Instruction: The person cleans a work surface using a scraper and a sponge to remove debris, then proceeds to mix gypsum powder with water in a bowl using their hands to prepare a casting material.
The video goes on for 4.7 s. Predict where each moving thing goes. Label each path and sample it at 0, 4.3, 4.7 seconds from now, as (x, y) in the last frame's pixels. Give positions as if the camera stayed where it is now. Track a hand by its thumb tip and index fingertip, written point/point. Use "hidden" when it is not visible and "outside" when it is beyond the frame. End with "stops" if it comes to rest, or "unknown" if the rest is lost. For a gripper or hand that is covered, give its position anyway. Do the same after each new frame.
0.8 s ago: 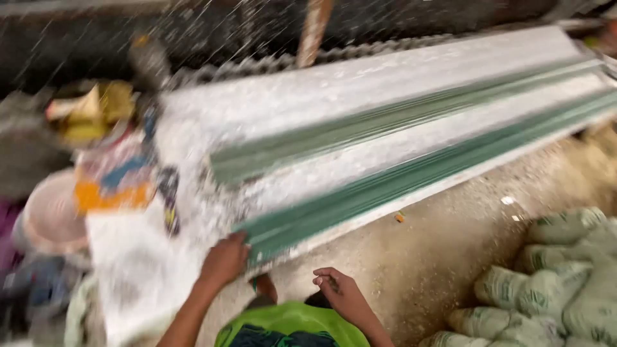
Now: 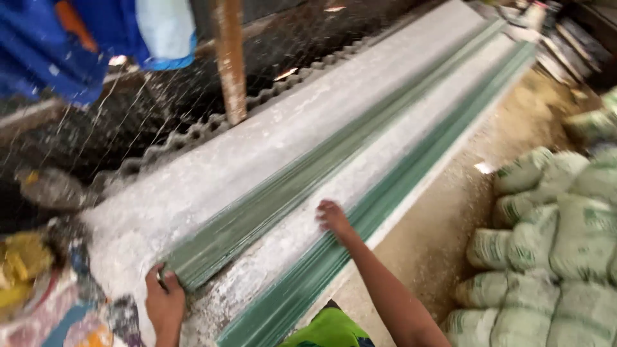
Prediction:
long teal-green cornice mold: (410, 178) (373, 147) (320, 67)
long olive-green cornice mold: (347, 154) (313, 63) (313, 63)
left hand: (169, 274)/(161, 266) (312, 219)/(295, 209) (229, 132)/(234, 128)
right hand: (320, 212)/(321, 203) (427, 122)/(431, 118) (377, 74)/(380, 62)

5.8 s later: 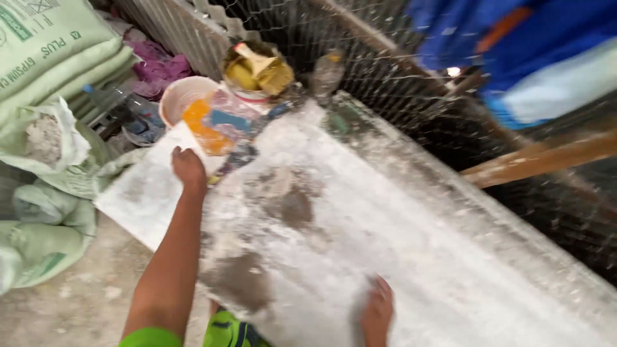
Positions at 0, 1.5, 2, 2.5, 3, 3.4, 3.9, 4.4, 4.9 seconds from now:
purple-handled putty knife: (231, 164) (178, 240) (209, 207) (272, 181) (284, 174) (316, 240) (314, 277) (273, 314) (243, 148)
left hand: (190, 151)/(183, 147) (135, 253)/(179, 246) (174, 215)/(208, 213) (243, 180)/(266, 178) (253, 182)/(269, 182) (287, 237)/(305, 242) (269, 270)/(302, 278) (231, 310)/(256, 317) (232, 153)/(226, 160)
right hand: (376, 296)/(380, 281) (302, 297)/(320, 288) (301, 288)/(322, 283) (306, 290)/(325, 283) (310, 294)/(328, 288) (311, 301)/(330, 293) (318, 314)/(331, 302) (331, 345)/(345, 332) (284, 259)/(300, 248)

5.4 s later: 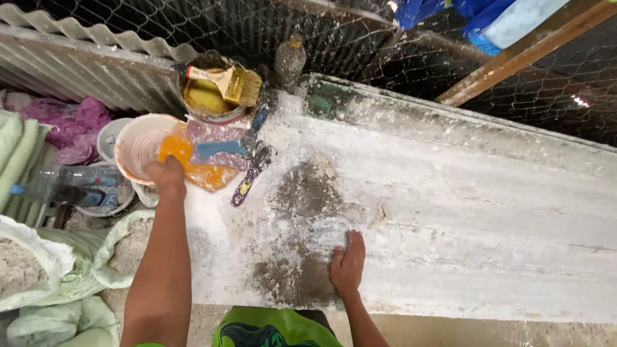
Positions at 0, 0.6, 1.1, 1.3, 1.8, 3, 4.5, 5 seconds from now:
orange plastic scraper: (193, 164) (208, 275) (305, 222) (276, 187) (327, 166) (312, 305) (437, 222) (517, 226)
left hand: (169, 158)/(155, 162) (197, 255)/(189, 252) (299, 201)/(292, 193) (278, 169)/(268, 162) (330, 147)/(329, 139) (308, 288)/(302, 292) (433, 207)/(429, 204) (507, 218)/(503, 210)
right hand: (342, 249)/(349, 233) (343, 248)/(349, 233) (384, 260)/(391, 243) (401, 258)/(415, 246) (402, 256)/(414, 243) (512, 322)/(514, 317) (589, 271)/(588, 258) (593, 272)/(588, 258)

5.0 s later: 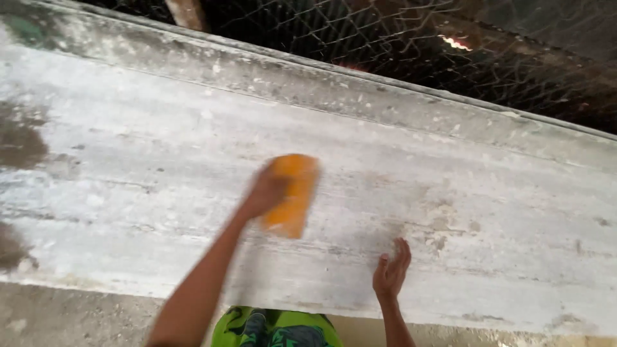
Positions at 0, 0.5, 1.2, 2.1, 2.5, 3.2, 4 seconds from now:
orange plastic scraper: (290, 195) (322, 237) (392, 190) (399, 251) (429, 299) (384, 199) (541, 258)
left hand: (282, 183)/(285, 174) (322, 231)/(319, 224) (386, 172)/(378, 158) (389, 238)/(390, 232) (419, 285)/(414, 273) (380, 187)/(378, 184) (537, 251)/(531, 239)
right hand: (386, 257)/(397, 239) (390, 254)/(402, 239) (499, 280)/(500, 262) (527, 309)/(535, 297) (452, 328)/(435, 324) (574, 324)/(557, 315) (589, 283)/(588, 265)

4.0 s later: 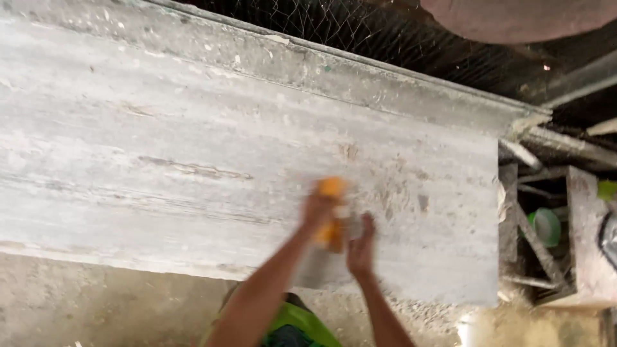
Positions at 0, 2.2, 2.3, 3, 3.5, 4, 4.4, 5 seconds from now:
orange plastic scraper: (331, 212) (317, 252) (373, 245) (404, 202) (376, 143) (367, 162) (449, 155) (495, 193)
left hand: (324, 204)/(325, 191) (316, 231)/(302, 236) (367, 223)/(362, 231) (398, 182)/(394, 172) (381, 125)/(369, 128) (371, 148)/(364, 147) (447, 146)/(446, 141) (490, 180)/(478, 170)
right hand: (353, 234)/(365, 216) (500, 282)/(501, 270) (491, 272)/(491, 258) (451, 232)/(456, 217) (443, 229)/(452, 215) (446, 227)/(455, 213) (474, 237)/(480, 221) (511, 240)/(513, 227)

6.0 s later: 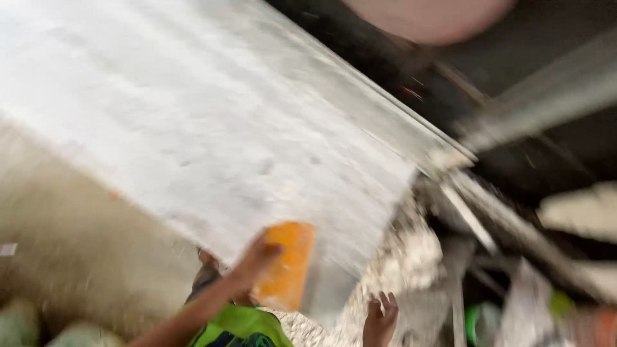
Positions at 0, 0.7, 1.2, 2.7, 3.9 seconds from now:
orange plastic scraper: (284, 265) outside outside outside outside
left hand: (283, 248)/(285, 235) outside outside outside outside
right hand: (377, 298)/(385, 295) (93, 188)/(100, 199) outside outside outside

